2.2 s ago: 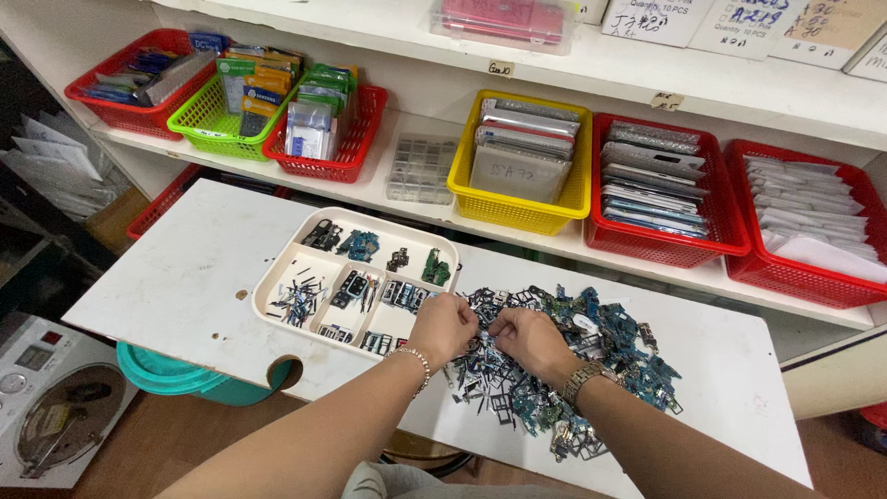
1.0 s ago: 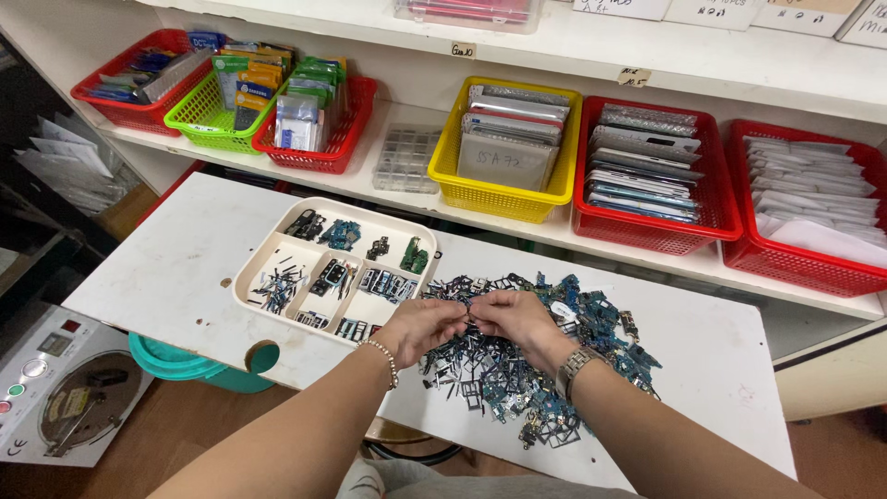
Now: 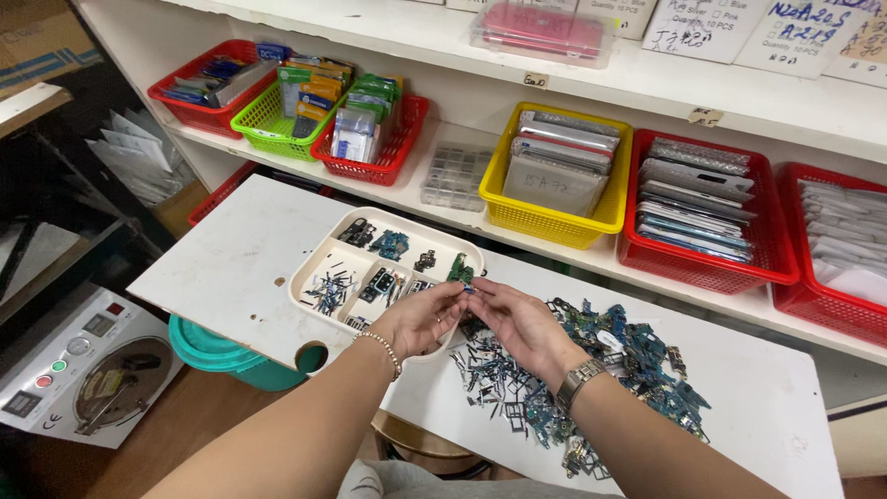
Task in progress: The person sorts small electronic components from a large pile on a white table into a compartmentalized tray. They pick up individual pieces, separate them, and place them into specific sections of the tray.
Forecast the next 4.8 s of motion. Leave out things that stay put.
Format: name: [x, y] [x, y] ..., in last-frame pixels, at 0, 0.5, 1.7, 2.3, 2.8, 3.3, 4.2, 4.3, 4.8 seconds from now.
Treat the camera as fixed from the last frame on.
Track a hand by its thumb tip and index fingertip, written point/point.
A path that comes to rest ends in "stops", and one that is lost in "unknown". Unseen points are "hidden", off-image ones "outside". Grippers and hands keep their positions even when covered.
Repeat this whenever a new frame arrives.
tiny blue side button: [468, 290] [412, 281] hidden hidden hidden hidden hidden hidden hidden
silver SIM card tray: hidden hidden hidden hidden hidden hidden [563, 342] [563, 342] [593, 327]
left hand: [458, 285]/[464, 291] [414, 281]/[417, 284] [342, 264]/[348, 269] [327, 262]/[330, 271] [403, 261]/[406, 274] [531, 331]/[531, 337] [553, 330]/[552, 334] [554, 325]/[553, 329] [575, 338]/[577, 340]
right hand: [490, 294]/[474, 283] [417, 286]/[414, 279] [343, 261]/[350, 251] [344, 249]/[342, 249] [420, 259]/[416, 257] [579, 344]/[577, 334] [570, 351]/[571, 345] [572, 345]/[570, 346] [602, 338]/[595, 337]

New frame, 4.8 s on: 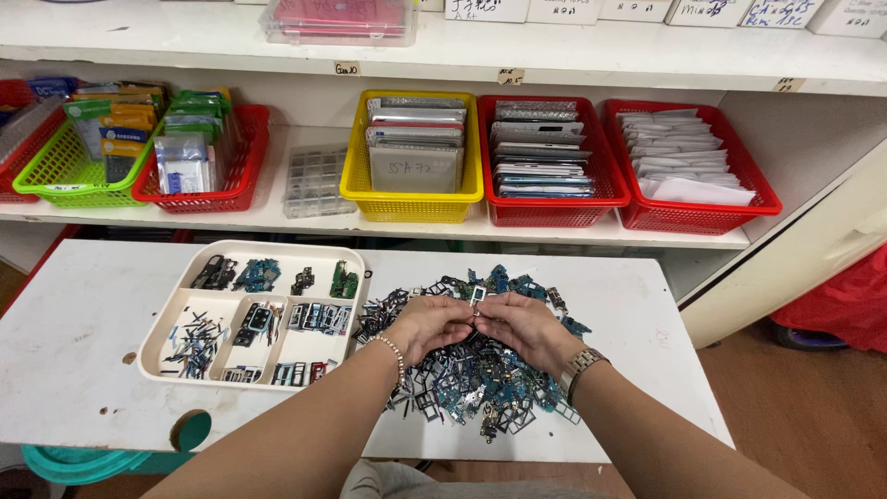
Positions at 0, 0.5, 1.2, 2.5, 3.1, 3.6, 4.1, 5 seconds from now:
silver SIM card tray: [478, 295] [407, 304] hidden hidden hidden hidden hidden hidden
dark SIM card tray: hidden hidden hidden [485, 326] [472, 301] [476, 290] [466, 293] [312, 339]
left hand: [466, 310]/[469, 311] [396, 312]/[398, 316] [334, 321]/[327, 337] [478, 333]/[469, 331] [461, 301]/[464, 302] [452, 302]/[453, 298] [452, 304]/[454, 305] [305, 348]/[299, 352]
right hand: [487, 304]/[482, 303] [417, 291]/[414, 292] [361, 304]/[359, 303] [499, 334]/[495, 322] [483, 297]/[477, 300] [494, 290]/[487, 285] [480, 296]/[476, 295] [317, 335]/[326, 330]

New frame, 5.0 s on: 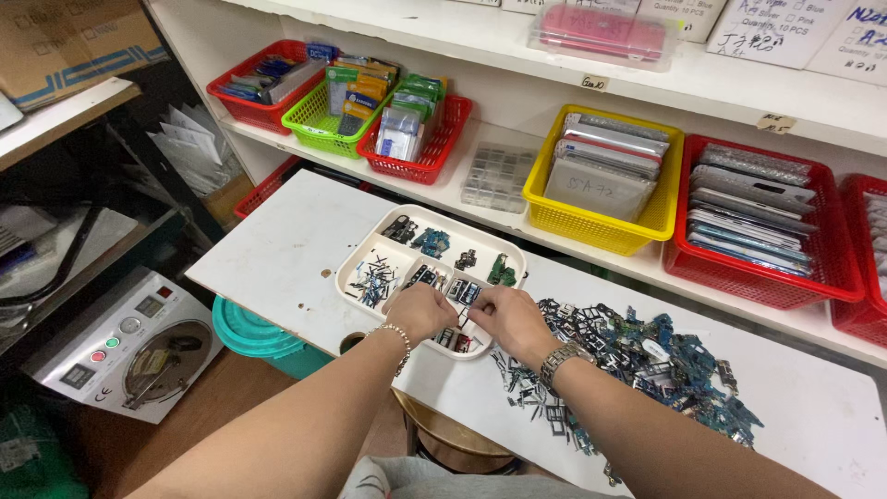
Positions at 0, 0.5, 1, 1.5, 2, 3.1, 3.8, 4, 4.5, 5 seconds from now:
left hand: [453, 323]/[445, 324] [435, 311]/[430, 311] [391, 291]/[388, 298] [391, 288]/[391, 293] [501, 304]/[501, 308] [548, 370]/[546, 353] [547, 341]/[547, 339] [545, 335]/[544, 331] [552, 335]/[554, 330] [550, 335]/[548, 337]
right hand: [472, 316]/[479, 315] [456, 305]/[462, 312] [417, 300]/[415, 297] [408, 284]/[410, 282] [520, 304]/[515, 311] [586, 377]/[585, 356] [556, 346]/[550, 342] [571, 337]/[563, 337] [567, 335]/[563, 335] [573, 326]/[565, 327]

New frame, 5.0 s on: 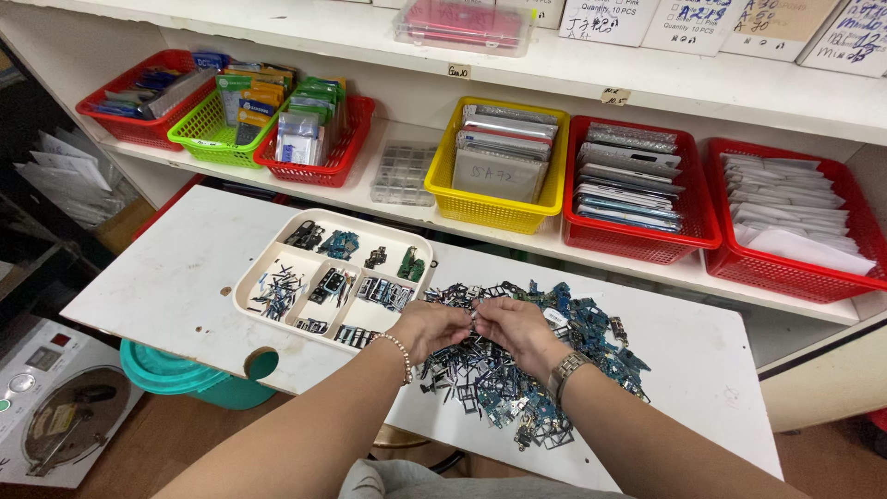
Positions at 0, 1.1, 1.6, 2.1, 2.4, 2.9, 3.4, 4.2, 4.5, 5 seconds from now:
tiny metallic side button: [473, 317] [471, 315] [405, 290] [304, 277] hidden hidden hidden hidden hidden hidden
thin silver button strip: hidden hidden hidden hidden hidden hidden hidden hidden [445, 328] [468, 324]
left hand: [465, 317]/[464, 320] [470, 316]/[461, 305] [396, 293]/[396, 291] [297, 284]/[302, 286] [284, 273]/[293, 278] [342, 260]/[349, 268] [444, 305]/[446, 310] [436, 328]/[434, 329] [439, 332]/[437, 330] [459, 325]/[461, 323]
right hand: [482, 305]/[476, 307] [479, 306]/[475, 309] [415, 285]/[411, 290] [309, 270]/[308, 275] [304, 263]/[306, 274] [363, 242]/[358, 248] [468, 330]/[467, 325] [462, 351]/[461, 338] [465, 352]/[462, 343] [477, 322]/[472, 321]

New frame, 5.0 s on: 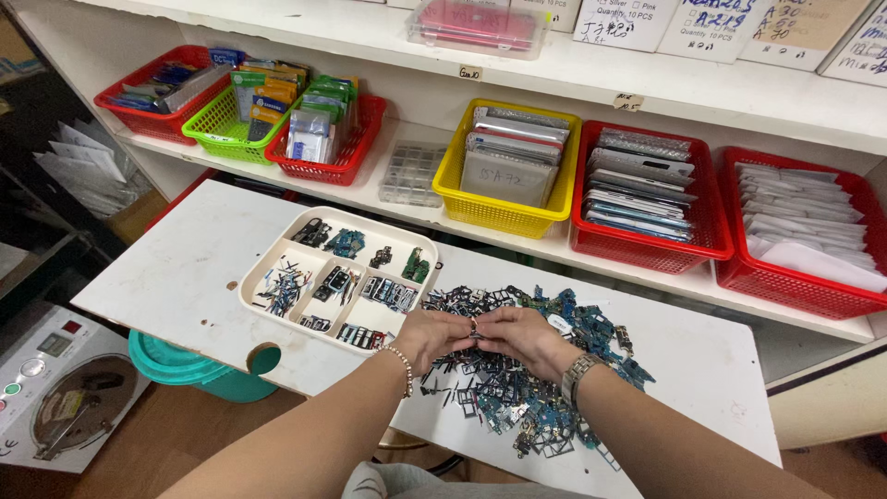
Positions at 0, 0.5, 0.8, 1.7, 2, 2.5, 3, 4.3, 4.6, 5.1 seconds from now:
thin silver button strip: [474, 328] [485, 325] [486, 328] [487, 324] [479, 328] [427, 290] [326, 272] hidden hidden hidden
left hand: [465, 329]/[467, 327] [475, 326]/[477, 321] [478, 325]/[481, 324] [473, 316]/[480, 319] [474, 327]/[475, 326] [420, 295]/[422, 288] [315, 268]/[313, 264] [425, 278]/[429, 284] [464, 308]/[474, 300] [471, 304]/[473, 305]
right hand: [484, 327]/[479, 325] [500, 318]/[492, 319] [492, 324]/[488, 323] [508, 318]/[494, 314] [486, 331]/[484, 324] [433, 295]/[432, 290] [333, 264]/[335, 262] [455, 283]/[455, 288] [485, 296]/[493, 284] [480, 303]/[488, 296]

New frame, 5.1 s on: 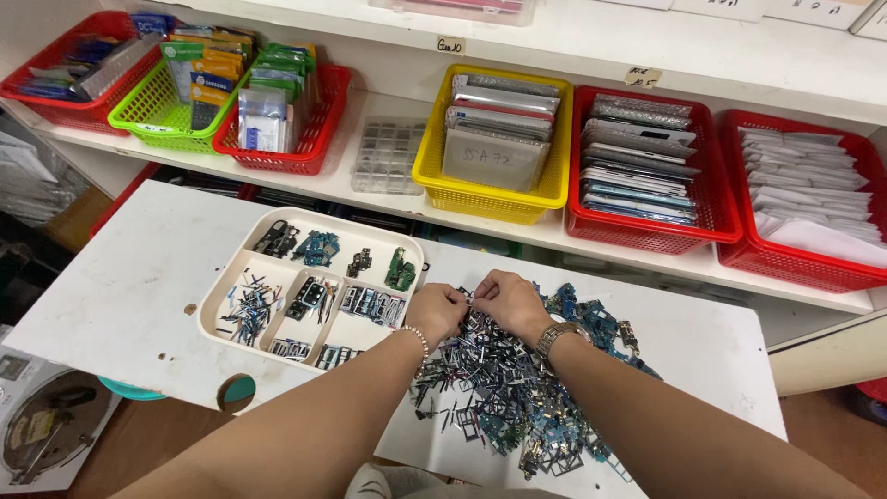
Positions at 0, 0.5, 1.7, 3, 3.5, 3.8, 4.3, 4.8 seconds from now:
small black frame component: hidden hidden hidden hidden [493, 324] [494, 327] [492, 321] [461, 322]
left hand: [464, 306]/[466, 306] [466, 302]/[468, 303] [282, 319]/[296, 313] [454, 315]/[462, 316] [479, 328]/[484, 323] [489, 323]/[489, 321] [477, 316]/[483, 320] [450, 313]/[452, 317]
right hand: [474, 306]/[482, 297] [487, 298]/[479, 295] [303, 331]/[302, 327] [509, 330]/[513, 321] [505, 332]/[513, 322] [503, 325]/[503, 330] [505, 315]/[500, 319] [469, 315]/[467, 319]

